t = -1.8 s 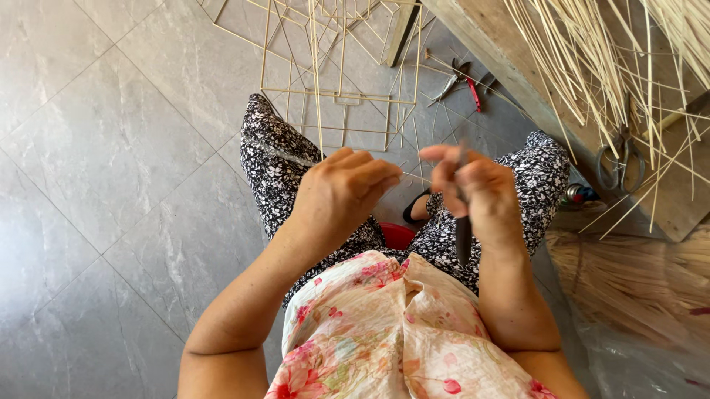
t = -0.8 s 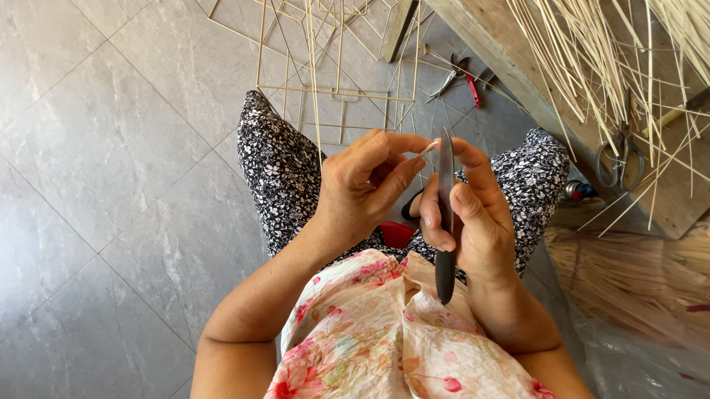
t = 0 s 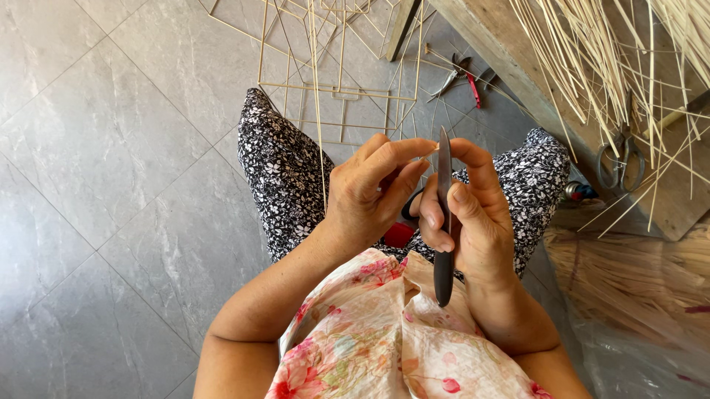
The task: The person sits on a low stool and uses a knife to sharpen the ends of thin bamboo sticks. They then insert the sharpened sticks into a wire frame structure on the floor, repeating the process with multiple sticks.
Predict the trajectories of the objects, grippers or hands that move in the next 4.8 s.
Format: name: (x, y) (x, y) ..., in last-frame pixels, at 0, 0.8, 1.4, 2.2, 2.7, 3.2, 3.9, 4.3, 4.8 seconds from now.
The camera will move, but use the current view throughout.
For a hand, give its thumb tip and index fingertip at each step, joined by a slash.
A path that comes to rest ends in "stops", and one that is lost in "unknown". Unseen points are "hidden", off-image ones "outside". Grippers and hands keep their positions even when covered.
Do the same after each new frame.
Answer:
black-handled knife: (444, 217) (441, 211) (439, 216) (430, 215) (430, 217) (412, 225) (417, 224) (408, 223) (422, 218)
thin bamboo strip: (427, 151) (432, 162) (425, 153) (407, 145) (440, 114) (423, 109) (472, 79) (447, 52) (449, 63)
left hand: (420, 163)/(427, 144) (423, 164)/(430, 148) (413, 169)/(414, 149) (400, 149)/(398, 137) (449, 115)/(430, 117) (466, 61)/(457, 12) (449, 95)/(435, 97) (468, 36)/(453, 23) (435, 93)/(428, 91)
right hand: (463, 189)/(451, 145) (462, 179)/(451, 151) (453, 170)/(438, 145) (434, 157)/(412, 141) (421, 157)/(395, 144) (394, 161)/(375, 154) (396, 158)/(374, 143) (381, 162)/(365, 156) (393, 152)/(379, 143)

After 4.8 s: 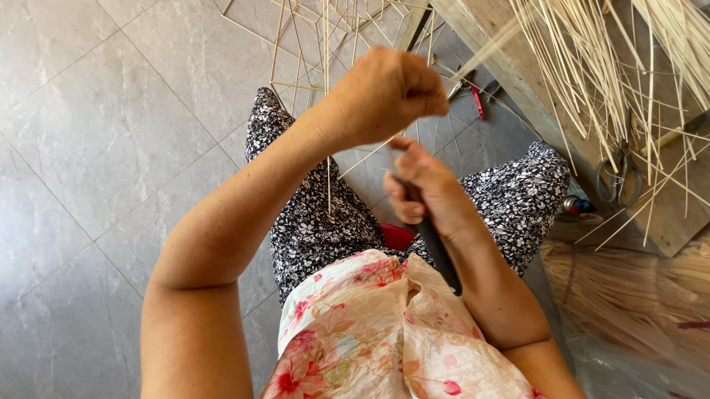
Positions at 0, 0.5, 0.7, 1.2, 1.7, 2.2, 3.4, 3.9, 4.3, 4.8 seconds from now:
black-handled knife: (425, 225) (408, 227) (419, 222) (419, 230) (432, 251) (520, 213) (524, 207) (479, 220) (489, 217) (478, 229)
thin bamboo strip: (460, 75) (384, 57) (365, 52) (367, 81) (369, 93) (375, 76) stops
thin bamboo strip: hidden hidden hidden hidden hidden hidden (533, 105) (445, 212) (335, 201) (435, 187)
right hand: (400, 159)/(386, 150) (384, 183)/(373, 178) (405, 177)/(396, 172) (408, 187)/(398, 183) (422, 215)/(406, 206) (518, 172)/(512, 156) (508, 186)/(502, 185) (451, 222)/(451, 218) (462, 213)/(462, 210) (515, 215)/(467, 157)

